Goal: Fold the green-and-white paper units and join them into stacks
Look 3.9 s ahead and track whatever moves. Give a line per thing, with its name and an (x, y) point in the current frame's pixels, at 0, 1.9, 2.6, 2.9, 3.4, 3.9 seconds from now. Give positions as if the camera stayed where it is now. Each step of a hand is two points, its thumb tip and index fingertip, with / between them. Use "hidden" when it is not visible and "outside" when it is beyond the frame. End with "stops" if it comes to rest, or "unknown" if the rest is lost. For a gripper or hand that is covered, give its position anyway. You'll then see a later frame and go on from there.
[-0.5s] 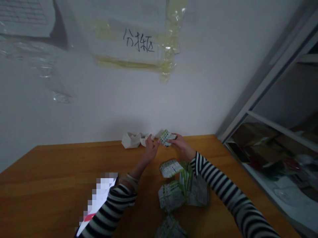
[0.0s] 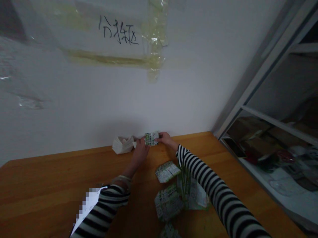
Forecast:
stack of flat green-and-white paper sheets: (194, 190) (195, 184) (205, 192) (201, 162) (157, 159) (158, 155)
left hand: (149, 145)/(147, 137) (194, 166)/(190, 161) (197, 179)/(196, 171) (190, 153)/(181, 137) (156, 154)/(152, 148) (156, 154)/(152, 149)

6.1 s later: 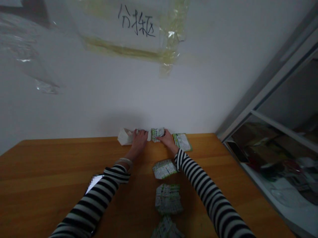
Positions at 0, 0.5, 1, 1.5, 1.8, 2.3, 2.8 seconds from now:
folded green-and-white paper unit: (158, 134) (168, 133) stops
folded green-and-white paper unit: (164, 169) (164, 169) (164, 169) (164, 169) (171, 167) (158, 147) (159, 135)
left hand: (145, 138)/(148, 134) (146, 137)/(151, 134) (145, 137)/(149, 134) (158, 176)/(173, 167) (165, 174)/(170, 163) (155, 148)/(156, 144) (158, 139)/(155, 129)
right hand: (156, 137)/(161, 130) (167, 137)/(172, 130) (170, 137)/(176, 129) (177, 143)/(178, 132) (174, 179)/(169, 161) (162, 151)/(163, 149) (164, 138)/(164, 136)

